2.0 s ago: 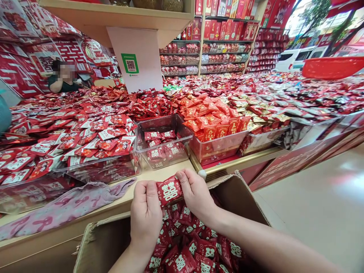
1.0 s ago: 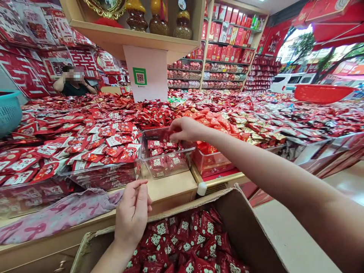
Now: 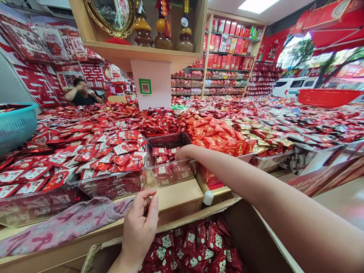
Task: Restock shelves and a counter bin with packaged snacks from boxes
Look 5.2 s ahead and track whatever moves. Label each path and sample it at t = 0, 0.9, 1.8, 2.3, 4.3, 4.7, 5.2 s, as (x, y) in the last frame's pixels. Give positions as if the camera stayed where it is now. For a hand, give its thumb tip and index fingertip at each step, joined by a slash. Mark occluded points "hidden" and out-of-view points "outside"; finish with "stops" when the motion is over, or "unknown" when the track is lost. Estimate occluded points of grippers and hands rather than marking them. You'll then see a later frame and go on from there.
right hand: (183, 174)/(184, 169) (185, 174)/(187, 170) (180, 168)/(175, 165) (183, 164)/(180, 163) (176, 176)/(184, 172) (178, 170)/(180, 167) (180, 166)/(177, 162)

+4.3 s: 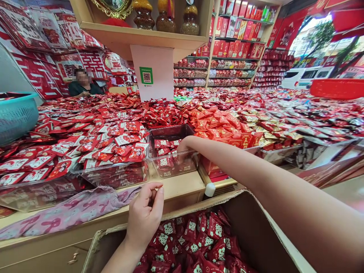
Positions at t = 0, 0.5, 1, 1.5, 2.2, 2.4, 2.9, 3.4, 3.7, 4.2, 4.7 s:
right hand: (178, 168)/(186, 164) (179, 162)/(182, 159) (181, 158)/(178, 154) unknown

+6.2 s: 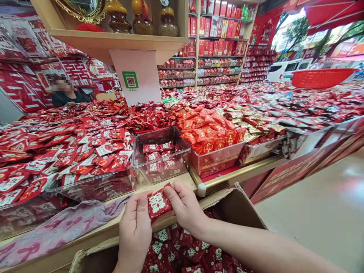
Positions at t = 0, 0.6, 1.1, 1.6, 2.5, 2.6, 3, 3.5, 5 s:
red snack packet with white characters: (160, 202) (157, 201) (151, 196) (149, 144) (149, 157) (149, 157) (151, 157) (143, 200) (148, 205)
left hand: (145, 197)/(151, 195) (159, 201)/(160, 188) (149, 196)/(151, 185) (141, 196)/(142, 191) (147, 199)/(149, 194) (147, 198)/(149, 194) (146, 196)/(145, 189) (126, 195)/(135, 194) (138, 194)/(143, 197)
right hand: (167, 189)/(170, 201) (162, 201)/(166, 197) (158, 200)/(159, 191) (154, 146)/(161, 144) (153, 172)/(155, 168) (155, 173)/(156, 168) (157, 160)/(157, 160) (144, 186)/(145, 187) (159, 182)/(161, 192)

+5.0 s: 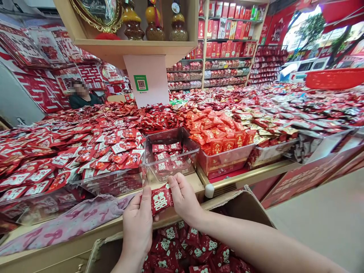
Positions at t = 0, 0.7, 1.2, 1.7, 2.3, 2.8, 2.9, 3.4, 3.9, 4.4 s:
red snack packet with white characters: (161, 199) (150, 193) (174, 148) hidden hidden hidden hidden hidden hidden hidden
red snack packet with white characters: hidden hidden hidden hidden hidden hidden hidden (177, 250) (169, 202) (170, 203)
left hand: (151, 188)/(156, 192) (132, 190)/(143, 189) (147, 195)/(149, 191) (151, 197)/(154, 193) (153, 196)/(155, 193) (156, 199)/(159, 194) (156, 199)/(159, 194) (146, 191)/(162, 192) (166, 195)/(173, 201) (160, 192)/(171, 199)
right hand: (171, 178)/(172, 188) (151, 170)/(163, 178) (171, 144)/(174, 143) (164, 143)/(167, 142) (180, 236)/(179, 248) (195, 252)/(194, 255) unknown

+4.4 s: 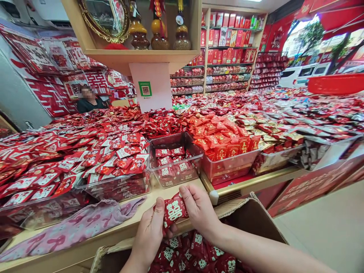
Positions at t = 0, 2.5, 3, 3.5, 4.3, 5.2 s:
red snack packet with white characters: hidden hidden hidden hidden (168, 205) (172, 191)
left hand: (165, 198)/(175, 206) (172, 204)/(176, 204) (174, 208)/(178, 206) (173, 205)/(176, 206) (159, 196)/(168, 203) (170, 199)/(172, 185)
right hand: (182, 187)/(184, 202) (172, 189)/(175, 188) unknown

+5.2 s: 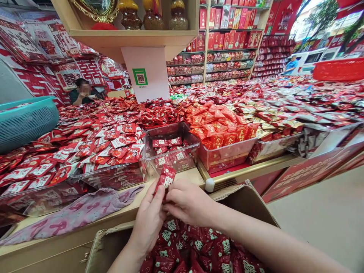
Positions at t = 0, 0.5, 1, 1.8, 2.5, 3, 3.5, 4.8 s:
red snack packet with white characters: (166, 179) (178, 199) (176, 199) (176, 209) (167, 186) (166, 127) hidden hidden
left hand: (164, 187)/(166, 174) (173, 191)/(181, 187) (168, 190)/(163, 180) (180, 204)/(178, 185) (164, 187)/(164, 175) (150, 182)/(151, 178) (163, 191)/(167, 190) (166, 190)/(168, 187)
right hand: (168, 202)/(170, 202) (175, 172)/(183, 183) (179, 172)/(185, 186) (176, 179)/(185, 192) (167, 199)/(171, 185) (170, 132)/(173, 127) (170, 135)/(174, 133) unknown

